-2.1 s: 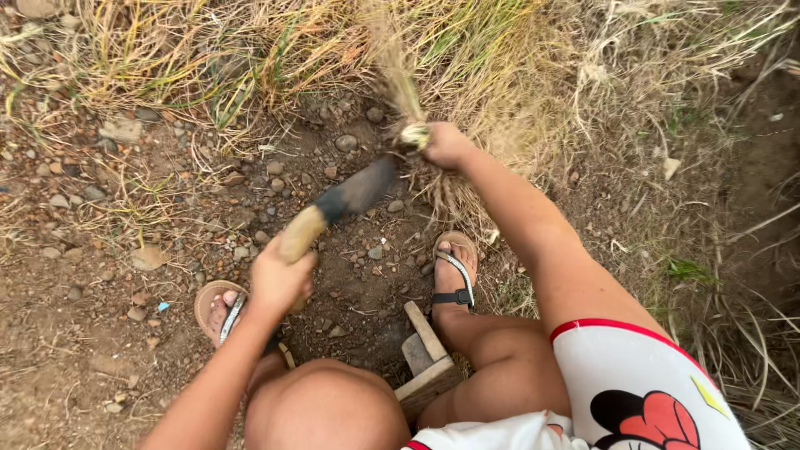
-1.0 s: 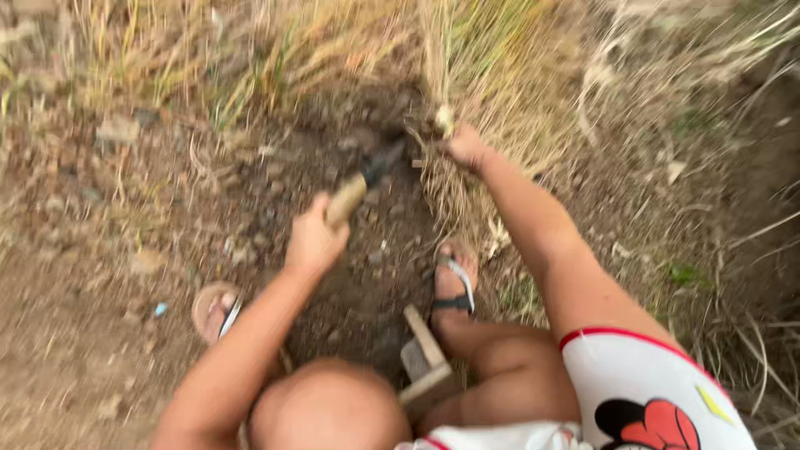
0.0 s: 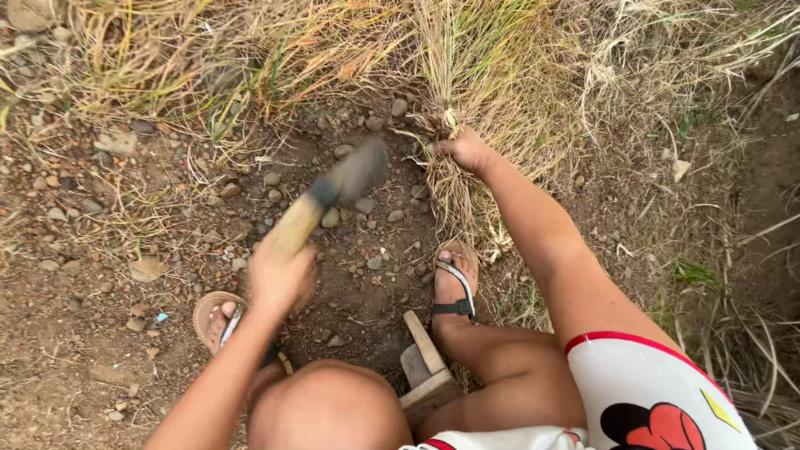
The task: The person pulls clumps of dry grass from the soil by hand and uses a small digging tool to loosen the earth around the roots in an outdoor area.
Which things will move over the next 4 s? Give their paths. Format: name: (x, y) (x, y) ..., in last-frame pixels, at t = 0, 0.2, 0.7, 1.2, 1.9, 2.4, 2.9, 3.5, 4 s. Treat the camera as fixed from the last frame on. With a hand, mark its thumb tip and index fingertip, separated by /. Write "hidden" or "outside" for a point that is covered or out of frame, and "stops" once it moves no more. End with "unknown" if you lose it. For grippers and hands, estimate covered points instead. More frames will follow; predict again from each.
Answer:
wooden-handled digging knife: (321, 195) (360, 170) (339, 196) (338, 210) (308, 233) (344, 195) (351, 198) (361, 199) (331, 190)
large bundle of dry grass: (458, 132) (468, 129) (474, 144) (485, 147) (495, 151) (445, 165) (458, 158) (437, 132) (485, 128)
left hand: (315, 245)/(304, 228) (338, 219)/(323, 200) (326, 246)/(316, 230) (321, 267)/(315, 260) (287, 286)/(284, 268) (331, 250)/(323, 236) (336, 245)/(327, 225) (336, 242)/(322, 214) (325, 238)/(321, 234)
right hand: (430, 149)/(435, 136) (446, 145)/(451, 146) (458, 167)/(453, 149) (467, 183)/(464, 143) (468, 161)/(491, 127) (440, 182)/(433, 172) (460, 177)/(448, 147) (423, 130)/(415, 114) (462, 134)/(458, 114)

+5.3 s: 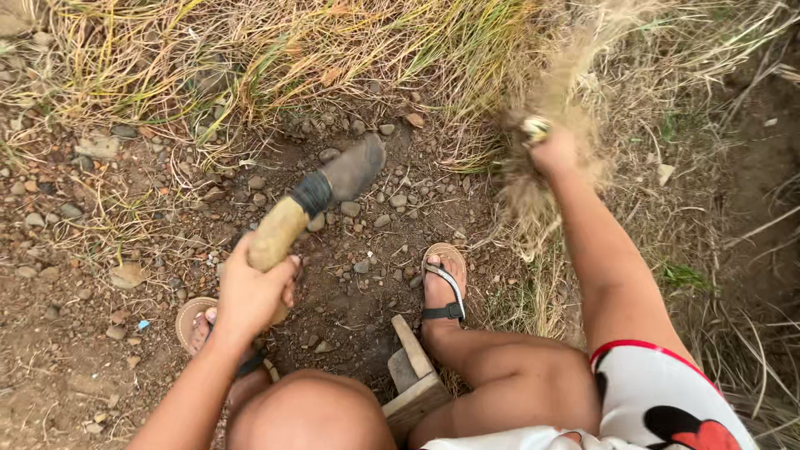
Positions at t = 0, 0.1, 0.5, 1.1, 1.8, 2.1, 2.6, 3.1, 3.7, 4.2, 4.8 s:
wooden-handled digging knife: (311, 196) (321, 167) (310, 205) (304, 182) (351, 144) (376, 153) (328, 202) (323, 254) (392, 223) (408, 208) (412, 231)
large bundle of dry grass: (545, 136) (510, 124) (456, 102) (501, 107) (419, 104) (431, 128) (555, 190) (492, 174) (457, 164) (474, 159) (498, 162)
left hand: (301, 258)/(286, 234) (322, 226)/(308, 210) (304, 269)/(298, 255) (277, 231)/(276, 225) (343, 175)/(337, 180) (358, 196)/(342, 191) (293, 234)/(290, 253) (301, 278)/(308, 291) (379, 261)/(362, 259) (391, 244)/(373, 241) (392, 265)/(375, 263)
right hand: (532, 143)/(530, 137) (486, 134)/(489, 99) (428, 107)/(437, 90) (475, 119)/(479, 105) (417, 113)/(414, 90) (431, 139)/(432, 133) (532, 193)/(539, 184) (473, 172)/(471, 158) (436, 175)/(443, 177) (459, 164)/(473, 164) (481, 165)/(481, 165)

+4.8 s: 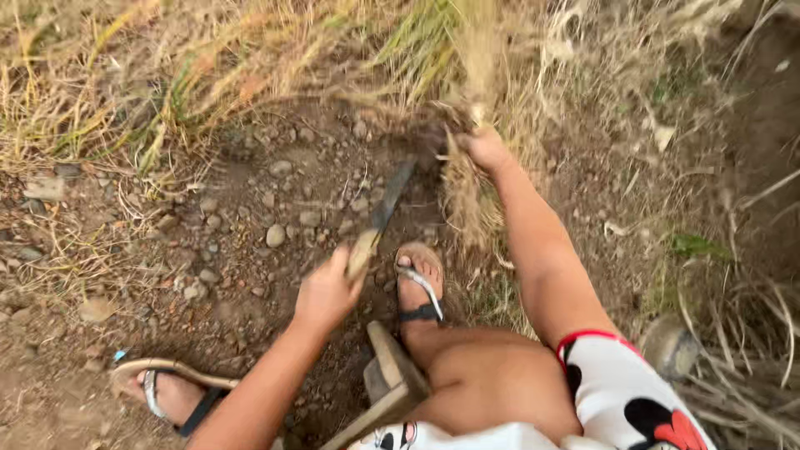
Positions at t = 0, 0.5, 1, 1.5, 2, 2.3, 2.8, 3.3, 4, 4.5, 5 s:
wooden-handled digging knife: (379, 221) (357, 178) (353, 185) (355, 172) (305, 193) (362, 189) (363, 178) (335, 216) (385, 188) (385, 193) (367, 220)
large bundle of dry grass: (478, 135) (471, 111) (429, 141) (422, 133) (550, 188) (429, 160) (458, 147) (514, 156) (528, 158) (500, 162) (563, 198)
left hand: (360, 260)/(344, 258) (344, 208)/(346, 217) (339, 210)/(345, 226) (343, 200)/(335, 205) (285, 232)/(285, 235) (351, 212)/(352, 231) (350, 195)/(353, 220) (305, 256)/(306, 260) (359, 220)/(363, 227) (371, 218)/(369, 234) (353, 262)/(340, 257)
right hand: (459, 140)/(461, 140) (458, 117)/(459, 107) (432, 153)/(409, 114) (421, 148)/(420, 138) (523, 192)/(532, 191) (428, 180)/(422, 152) (439, 163)/(438, 153) (494, 159)/(502, 147) (510, 154)/(524, 142) (477, 177)/(479, 150) (535, 196)/(548, 187)

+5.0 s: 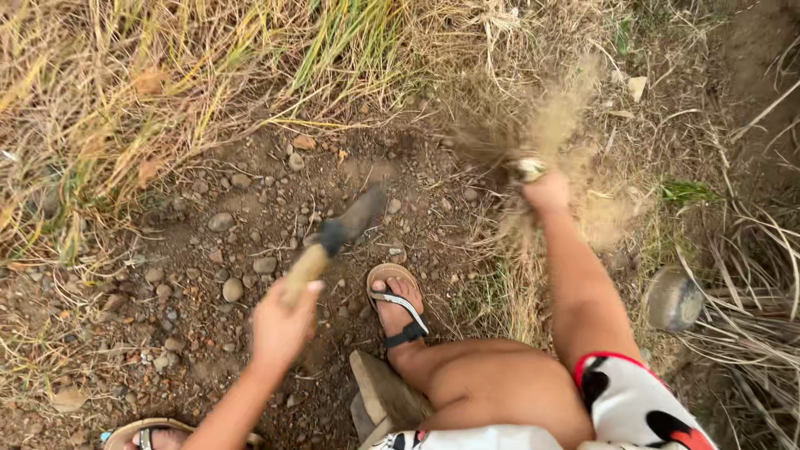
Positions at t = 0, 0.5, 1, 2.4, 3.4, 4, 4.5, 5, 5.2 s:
wooden-handled digging knife: (329, 239) (328, 231) (353, 172) (359, 185) (423, 174) (400, 187) (405, 189) (445, 133) (383, 101)
large bundle of dry grass: (539, 174) (470, 132) (409, 118) (526, 161) (478, 128) (548, 166) (476, 170) (515, 133) (565, 100)
left hand: (320, 285)/(309, 281) (318, 264)/(322, 277) (347, 185)/(341, 198) (336, 219)/(338, 234) (411, 217)/(398, 216) (380, 211)/(381, 223) (397, 212)/(398, 216) (430, 184)/(406, 175) (366, 163)/(339, 158)
right hand: (510, 177)/(523, 166) (444, 136)/(448, 113) (397, 113)/(395, 108) (502, 160)/(512, 155) (447, 138)/(453, 128) (533, 165)/(543, 159) (457, 183)/(463, 179) (531, 106)/(527, 106) (565, 89)/(575, 70)

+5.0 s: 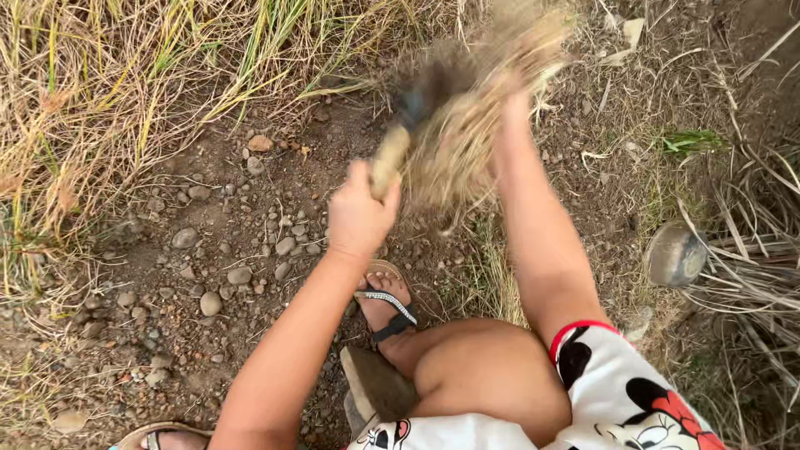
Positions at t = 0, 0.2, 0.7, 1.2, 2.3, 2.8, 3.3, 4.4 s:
wooden-handled digging knife: (405, 117) (321, 99) (317, 153) (316, 151) (412, 161) (459, 185) (471, 232) (385, 178)
large bundle of dry grass: (490, 100) (538, 56) (412, 186) (499, 88) (491, 218) (572, 294) (559, 373) hidden
left hand: (397, 175)/(371, 169) (314, 170)/(287, 167) (317, 191)/(293, 195) (321, 192)/(286, 199) (426, 193)/(389, 185) (458, 226)/(418, 214) (465, 264)/(427, 256) (394, 200)/(366, 210)
right hand: (502, 68)/(500, 67) (535, 44)/(545, 20) (400, 203)/(405, 191) (477, 83)/(479, 52) (471, 225)/(501, 207) (554, 291)/(564, 282) (527, 326)/(538, 322) (473, 97)/(461, 97)

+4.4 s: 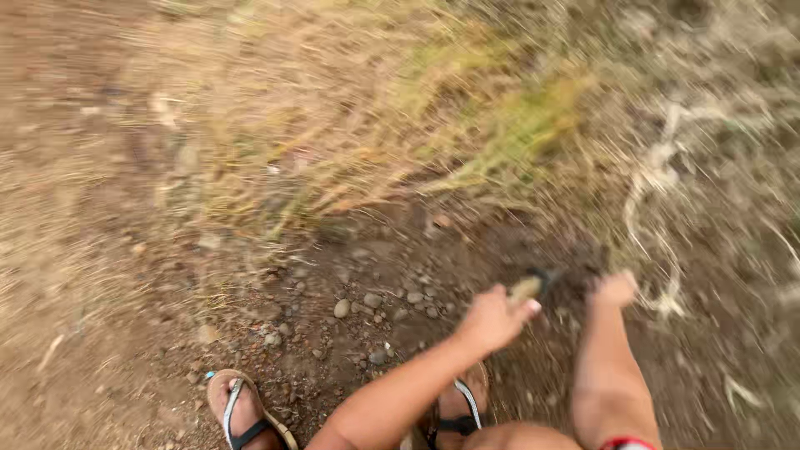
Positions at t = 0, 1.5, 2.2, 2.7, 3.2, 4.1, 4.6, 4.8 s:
wooden-handled digging knife: (535, 283) (495, 295) (410, 294) (412, 271) (428, 243) (467, 288) (439, 261) (440, 276)
left hand: (537, 302)/(503, 300) (479, 325)/(449, 301) (398, 328)/(400, 337) (406, 308)/(402, 312) (416, 274)/(418, 281) (456, 338)/(436, 331) (429, 288)/(431, 298) (426, 307)/(426, 316)
right hand: (626, 262)/(614, 257) (554, 298)/(548, 294) (487, 218)/(479, 203) (504, 205)/(509, 203) (484, 204)/(473, 191) (492, 259)/(491, 255) (554, 221)/(557, 209) (532, 200)/(533, 197)

